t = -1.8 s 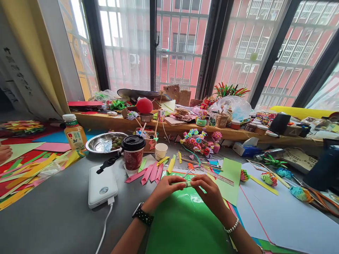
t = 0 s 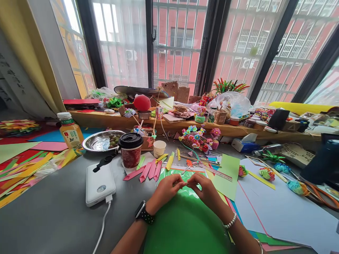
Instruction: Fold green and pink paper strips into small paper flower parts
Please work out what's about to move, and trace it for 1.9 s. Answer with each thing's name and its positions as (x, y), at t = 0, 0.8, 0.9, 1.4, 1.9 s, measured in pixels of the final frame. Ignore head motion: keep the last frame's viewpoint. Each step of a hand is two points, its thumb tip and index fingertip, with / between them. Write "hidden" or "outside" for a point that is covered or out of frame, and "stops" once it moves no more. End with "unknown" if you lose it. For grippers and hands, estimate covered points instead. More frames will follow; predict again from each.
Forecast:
left hand: (186, 183)/(183, 187) (184, 189)/(184, 187) (184, 190)/(183, 190) (185, 193)/(183, 195) (184, 194)/(184, 194)

